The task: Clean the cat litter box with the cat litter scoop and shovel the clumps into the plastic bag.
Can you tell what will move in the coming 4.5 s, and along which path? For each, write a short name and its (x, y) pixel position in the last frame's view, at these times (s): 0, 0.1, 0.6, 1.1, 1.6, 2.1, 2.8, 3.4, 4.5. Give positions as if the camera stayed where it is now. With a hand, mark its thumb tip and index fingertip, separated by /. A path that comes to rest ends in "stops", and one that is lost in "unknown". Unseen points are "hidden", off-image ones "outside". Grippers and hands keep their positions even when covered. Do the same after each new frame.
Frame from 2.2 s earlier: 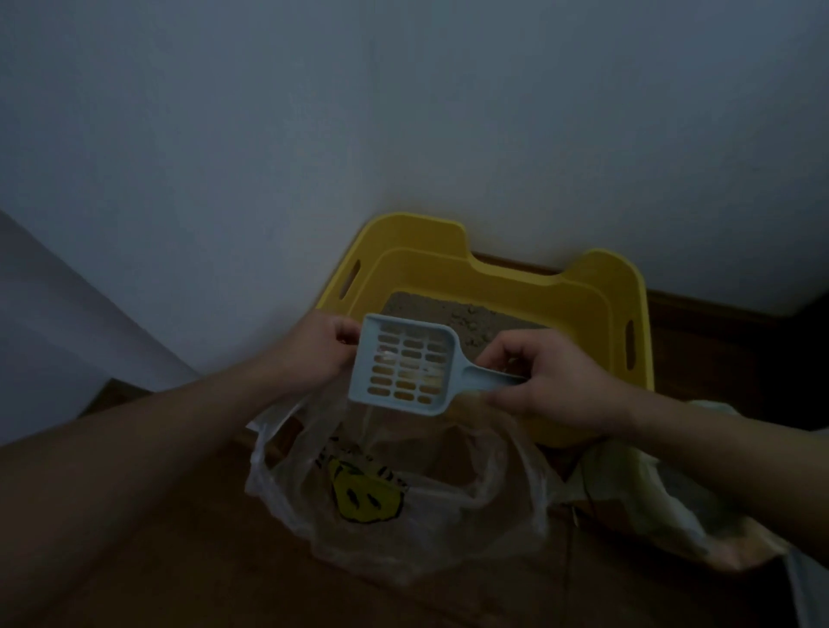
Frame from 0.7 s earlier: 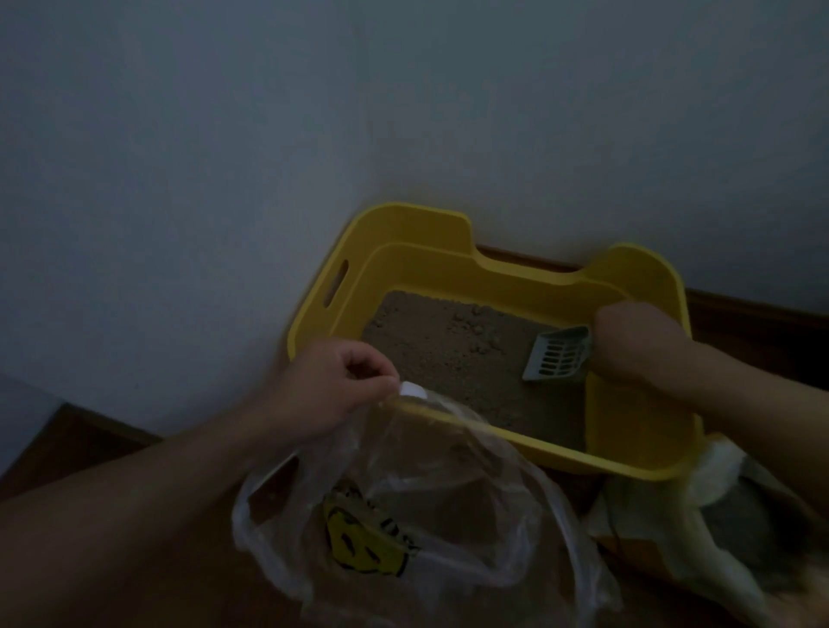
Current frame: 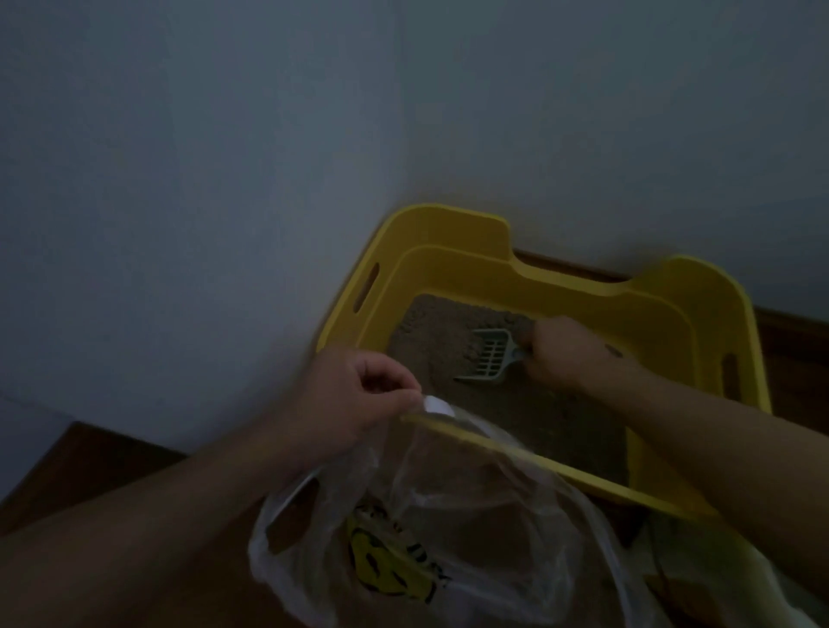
light blue slotted litter scoop: (496, 354) (474, 351) (447, 334) (449, 320) (448, 317) (444, 316) (437, 328) (466, 340) (467, 533)
clear plastic bag with yellow smiley: (438, 524) (431, 521) (426, 514) (431, 515) (429, 511) (432, 512) (433, 525) (436, 562) (432, 586)
left hand: (421, 395)/(425, 390) (412, 394)/(416, 391) (418, 405)/(420, 399) (418, 402)/(421, 397) (420, 399)/(424, 393) (421, 400)/(425, 395) (420, 397)/(426, 386) (412, 412)/(413, 411) (399, 421)/(402, 419)
right hand: (523, 357)/(526, 353) (503, 351)/(509, 353) (474, 336)/(468, 329) (479, 322)/(471, 308) (484, 317)/(477, 311) (476, 320)/(467, 310) (479, 336)/(470, 327) (522, 352)/(507, 339) (553, 521)/(531, 521)

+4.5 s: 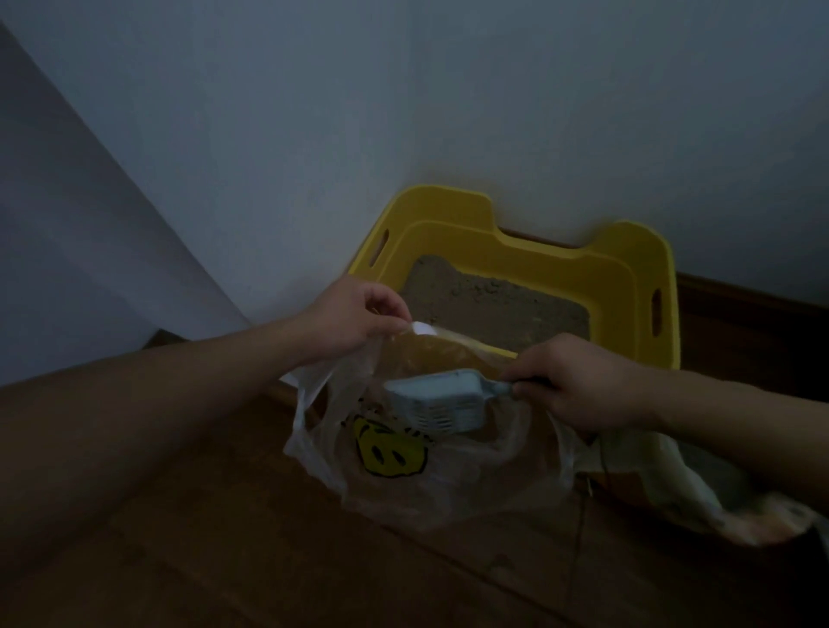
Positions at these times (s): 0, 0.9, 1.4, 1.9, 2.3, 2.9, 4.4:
light blue slotted litter scoop: (451, 398) (481, 324) (526, 317) (576, 303) (525, 288) (451, 280) (471, 278)
clear plastic bag with yellow smiley: (425, 438) (428, 433) (434, 412) (444, 402) (439, 396) (436, 389) (437, 407)
left hand: (405, 326)/(408, 322) (405, 325)/(408, 319) (418, 319)/(420, 318) (431, 310)/(432, 307) (425, 318)/(428, 311) stops
right hand: (511, 386)/(497, 391) (533, 345)/(531, 325) (566, 327)/(557, 319) (598, 299)/(607, 298) (547, 285)/(557, 286) (470, 282)/(474, 284) (513, 289)/(504, 280)

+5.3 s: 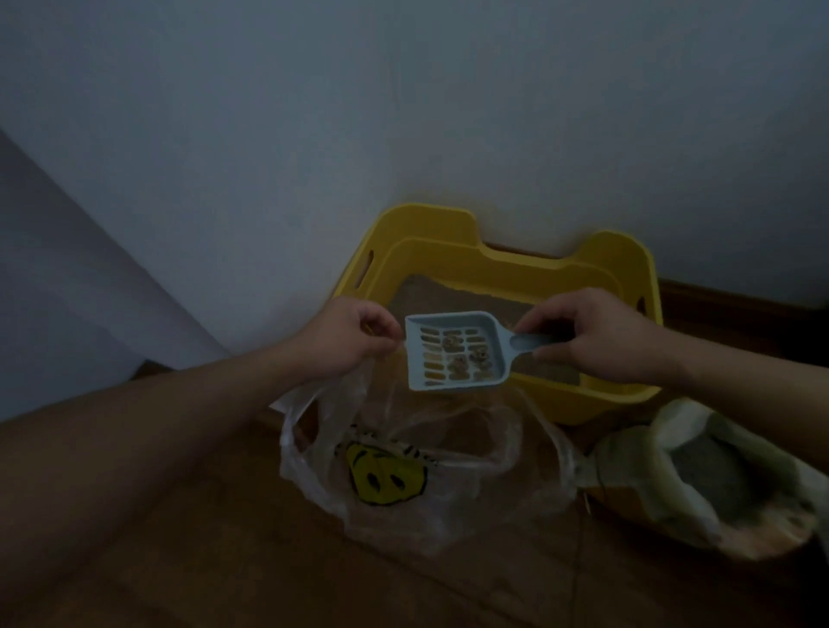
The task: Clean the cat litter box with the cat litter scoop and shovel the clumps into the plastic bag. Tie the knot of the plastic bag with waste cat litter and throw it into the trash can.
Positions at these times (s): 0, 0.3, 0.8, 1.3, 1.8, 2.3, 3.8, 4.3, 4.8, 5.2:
light blue slotted litter scoop: (469, 348) (459, 400) (447, 427) (435, 406) (447, 404) (467, 303) (425, 311) stops
clear plastic bag with yellow smiley: (421, 456) (421, 467) (418, 462) (417, 466) (418, 456) (418, 449) (415, 426) (416, 451) stops
left hand: (395, 346)/(398, 340) (389, 357)/(396, 341) (381, 364)/(390, 346) (379, 357)/(387, 342) (382, 353)/(391, 339) (390, 355)/(395, 340) (391, 344)/(391, 332) (382, 361)/(388, 343) (363, 409)/(351, 341) (356, 417)/(311, 354)
right hand: (527, 354)/(514, 335) (520, 392)/(500, 376) (500, 401)/(477, 403) (494, 385)/(459, 382) (505, 385)/(485, 384) (510, 340)/(510, 322) (413, 332)/(431, 309) (451, 361)/(451, 323) (514, 424)/(520, 399) (540, 446)/(536, 415)

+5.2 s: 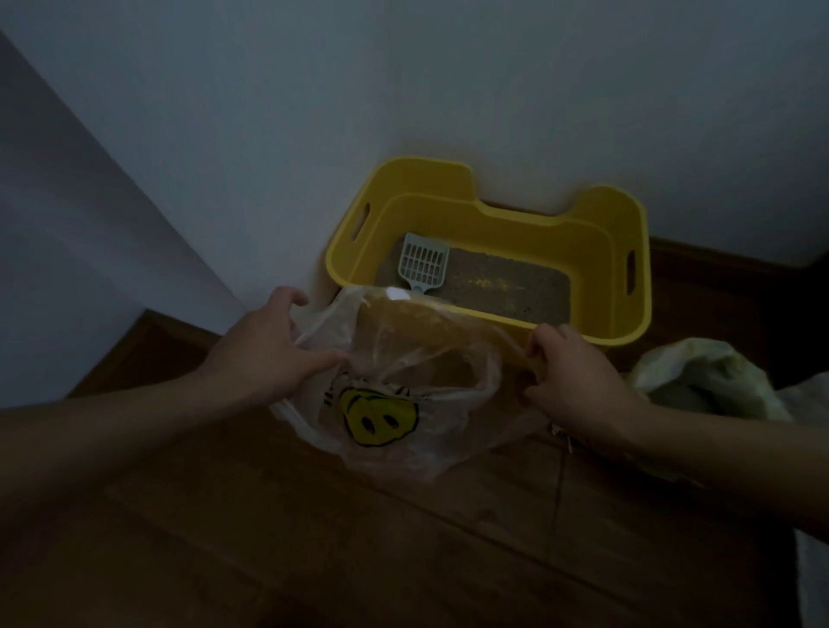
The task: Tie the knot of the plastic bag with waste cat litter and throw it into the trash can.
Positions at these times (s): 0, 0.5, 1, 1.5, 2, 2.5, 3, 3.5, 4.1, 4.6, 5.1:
clear plastic bag with yellow smiley: (408, 388) (402, 386) (404, 304) (377, 307) (426, 328) (422, 332) (446, 304) (443, 327) (440, 316) (413, 300) (408, 299)
left hand: (353, 352)/(310, 297) (381, 291)/(372, 246) (470, 160)/(434, 179) (427, 169)/(451, 112) (467, 181)/(472, 131) (474, 210)/(500, 112) (468, 218)/(447, 204) (485, 197)/(457, 212) (463, 182)/(448, 190) (344, 197)/(318, 225) (342, 225)/(331, 247)
right hand: (527, 387)/(524, 356) (477, 312)/(469, 288) (450, 117)/(471, 52) (474, 137)/(470, 183) (451, 266)/(419, 163) (445, 224)/(452, 225) (489, 143)/(476, 189) (474, 229)/(470, 205) (466, 182)/(487, 218) (552, 201)/(573, 230) (593, 219)/(606, 242)

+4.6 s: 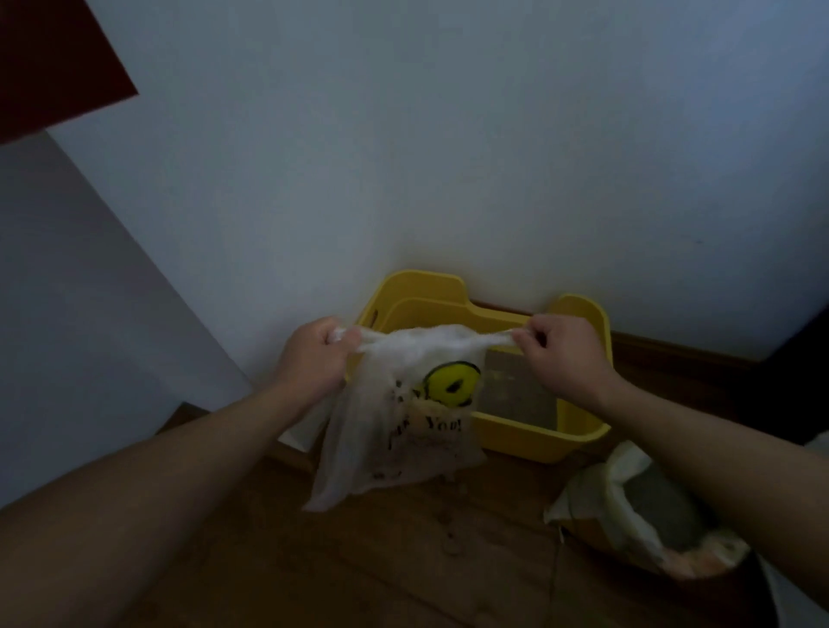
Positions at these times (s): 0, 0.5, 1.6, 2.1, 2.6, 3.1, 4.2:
left hand: (355, 326)/(335, 351) (353, 343)/(344, 361) outside unknown
right hand: (516, 327)/(532, 351) (552, 336)/(563, 357) outside unknown

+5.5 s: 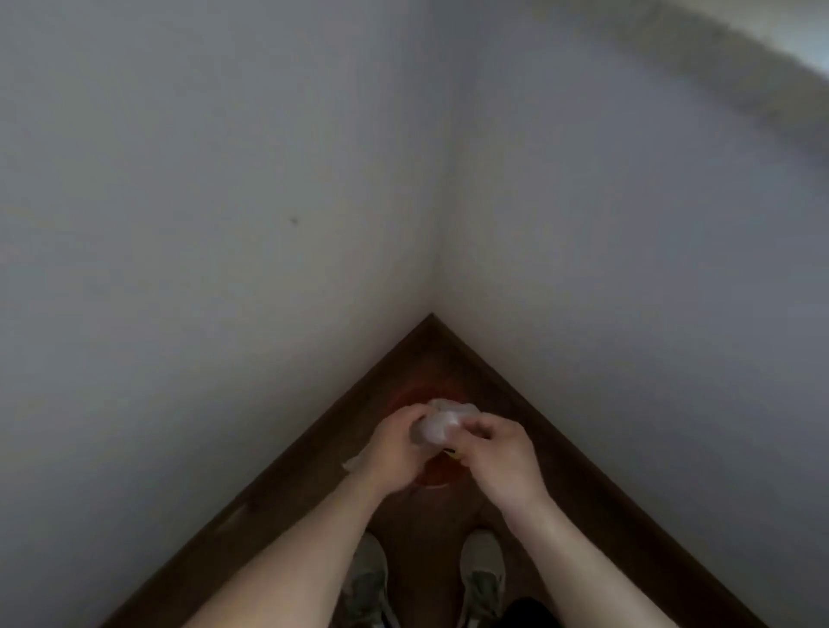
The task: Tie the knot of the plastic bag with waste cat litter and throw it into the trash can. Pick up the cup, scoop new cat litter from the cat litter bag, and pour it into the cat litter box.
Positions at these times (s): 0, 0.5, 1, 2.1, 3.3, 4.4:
clear plastic bag with yellow smiley: (438, 427) (444, 418) (461, 478) hidden hidden hidden
left hand: (452, 439)/(447, 419) (449, 440)/(447, 400) (435, 436)/(426, 390) unknown
right hand: (444, 425)/(437, 423) (460, 430)/(460, 419) (510, 472)/(527, 429) unknown

